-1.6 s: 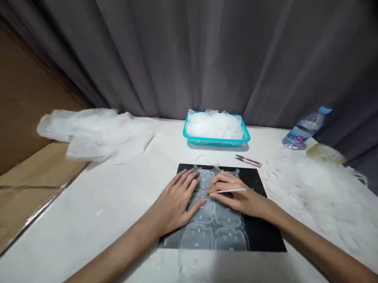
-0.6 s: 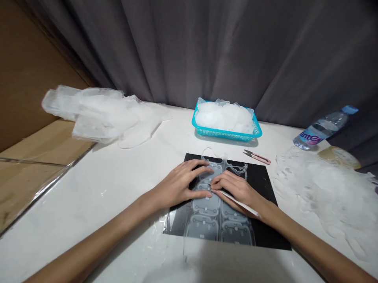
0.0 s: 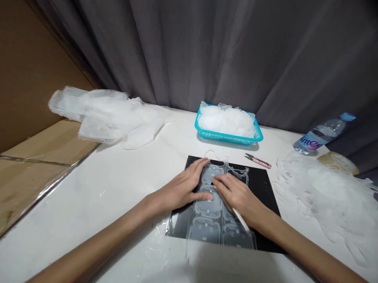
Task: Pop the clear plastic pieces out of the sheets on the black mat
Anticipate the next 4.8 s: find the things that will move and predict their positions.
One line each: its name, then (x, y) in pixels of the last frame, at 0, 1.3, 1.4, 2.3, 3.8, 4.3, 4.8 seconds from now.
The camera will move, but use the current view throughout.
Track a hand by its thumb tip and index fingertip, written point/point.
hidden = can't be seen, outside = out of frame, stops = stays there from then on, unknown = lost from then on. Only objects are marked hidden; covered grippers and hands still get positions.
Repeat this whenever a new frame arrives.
white stick-shaped tool: (237, 215) (242, 186) (243, 187) (234, 194) (248, 183) (248, 212) (255, 208)
clear plastic piece: (212, 175) (200, 165) (200, 167) (203, 169) (163, 140) (205, 173) (215, 179)
left hand: (215, 196)/(213, 158) (213, 166)/(202, 165) (213, 166)/(201, 167) (212, 174)/(203, 168) (182, 142)/(175, 150) (208, 172)/(208, 174) (211, 179)/(216, 181)
right hand: (221, 184)/(211, 178) (216, 174)/(218, 179) (217, 174)/(220, 180) (210, 181)/(215, 185) (223, 168)/(227, 176) (220, 181)/(218, 180) (230, 179)/(226, 176)

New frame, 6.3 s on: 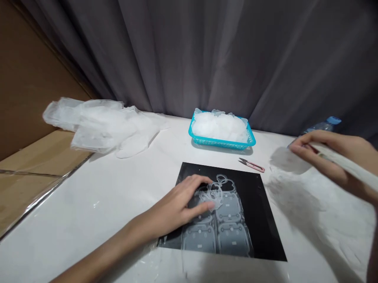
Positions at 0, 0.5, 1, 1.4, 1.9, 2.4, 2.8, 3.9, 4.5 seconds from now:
white stick-shaped tool: (346, 164) (316, 177) (290, 188) (272, 196) (253, 209) (256, 212) (254, 213) (256, 220) (263, 233)
clear molded plastic sheet: (216, 220) (214, 219) (212, 209) (211, 209) (207, 207) stops
left hand: (211, 202)/(213, 185) (205, 174)/(206, 176) (213, 174)/(211, 165) (223, 221)/(221, 177) (218, 208)/(223, 186) (222, 213)/(224, 189) (222, 212)/(225, 188) (224, 214)/(223, 190) (224, 215)/(224, 190)

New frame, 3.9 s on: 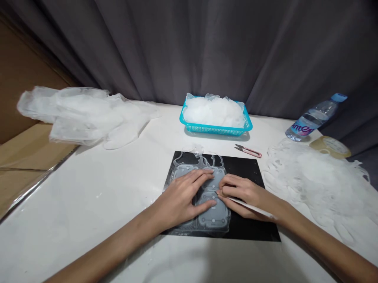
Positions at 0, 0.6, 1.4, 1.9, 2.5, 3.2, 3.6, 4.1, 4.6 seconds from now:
white stick-shaped tool: (248, 207) (254, 219) (258, 199) (263, 172) (248, 178) (237, 189) (243, 189) (244, 188) (240, 189)
clear molded plastic sheet: (198, 196) (198, 196) (198, 198) (196, 201) (199, 205) stops
clear plastic piece: (214, 178) (214, 178) (214, 172) (212, 166) (197, 172) (198, 173) (198, 175) (200, 179) (190, 173)
left hand: (215, 203)/(215, 179) (216, 203)/(216, 179) (216, 203)/(211, 164) (217, 200)/(204, 153) (205, 168)/(201, 171) (208, 173)/(202, 171) (209, 174)/(202, 173) (213, 180)/(202, 181) (197, 169)/(192, 171)
right hand: (224, 197)/(225, 205) (224, 196)/(223, 204) (231, 170)/(221, 169) (225, 169)/(221, 172) (222, 165)/(219, 168) (213, 182)/(209, 177) (214, 178)/(215, 182) (213, 182)/(217, 187) (219, 177)/(217, 174)

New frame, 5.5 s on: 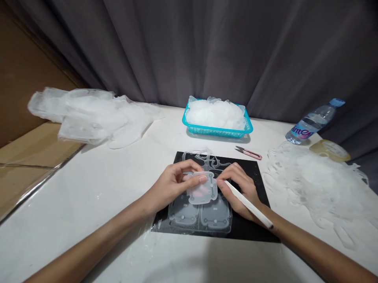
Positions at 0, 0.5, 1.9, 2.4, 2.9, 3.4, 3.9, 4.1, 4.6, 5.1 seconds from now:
white stick-shaped tool: (248, 204) (249, 205) (243, 199) (237, 198) (235, 187) (238, 192) (220, 199) (220, 199) (220, 200) (227, 208)
clear plastic piece: (201, 187) (200, 188) (198, 163) (198, 106) hidden hidden hidden hidden hidden hidden
left hand: (208, 179)/(203, 179) (204, 167)/(201, 178) (193, 155)/(192, 146) (208, 100)/(204, 93) (195, 199)/(199, 173) (202, 205)/(204, 168) (194, 205)/(200, 171) (195, 206)/(200, 171) (195, 206)/(200, 171) (197, 202)/(201, 170)
right hand: (220, 181)/(219, 186) (218, 183)/(219, 189) (218, 178)/(214, 177) (215, 177)/(211, 176) (216, 170)/(212, 170) (216, 170)/(218, 167) (197, 199)/(198, 198) (197, 200)/(196, 200) (197, 199)/(197, 199) (201, 199)/(201, 204)

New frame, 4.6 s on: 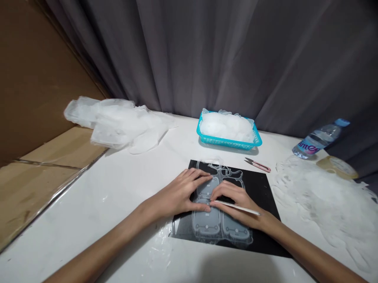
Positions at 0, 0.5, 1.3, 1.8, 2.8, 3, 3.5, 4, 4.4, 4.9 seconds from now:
white stick-shaped tool: (236, 207) (242, 215) (260, 145) (257, 168) (237, 189) (238, 190) (236, 193) (236, 194) (248, 201) (257, 208)
clear plastic piece: (207, 189) (207, 189) (234, 139) (207, 171) (203, 171) (203, 171) (203, 172) (191, 164) (205, 175) (211, 187)
left hand: (212, 211)/(215, 178) (213, 207)/(215, 177) (208, 210)/(209, 166) (218, 177)/(214, 169) (211, 167)/(209, 174) (210, 169)/(207, 175) (206, 164)/(199, 174) (202, 162)/(197, 167) (211, 175)/(206, 177) (213, 184)/(207, 181)
right hand: (214, 204)/(213, 205) (217, 205)/(217, 210) (244, 137)/(238, 141) (225, 166)/(214, 164) (214, 179)/(214, 183) (213, 180)/(213, 184) (211, 181)/(217, 188) (213, 178)/(211, 171) (217, 178)/(216, 180) (223, 184)/(220, 186)

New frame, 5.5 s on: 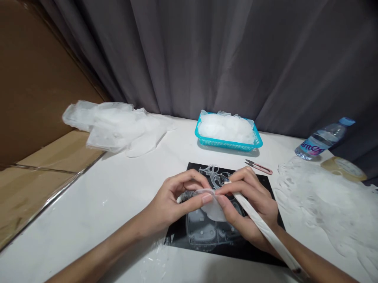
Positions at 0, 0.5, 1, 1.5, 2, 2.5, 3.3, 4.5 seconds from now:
white stick-shaped tool: (265, 230) (266, 221) (266, 208) (268, 207) (265, 206) (264, 221) (259, 224) (227, 201)
clear plastic piece: (211, 204) (215, 208) (217, 208) (218, 207) (216, 200) (211, 192) (211, 213) (201, 192)
left hand: (212, 195)/(208, 195) (212, 190)/(207, 198) (210, 186)/(204, 198) (209, 184)/(199, 199) (210, 187)/(203, 196) (206, 197)/(212, 194) (213, 207)/(211, 208) (208, 200)/(217, 200)
right hand: (222, 193)/(218, 196) (224, 186)/(219, 190) (221, 183)/(219, 194) (222, 185)/(220, 194) (221, 185)/(218, 191) (229, 188)/(219, 188) (226, 194)/(216, 193) (257, 165)/(259, 166)

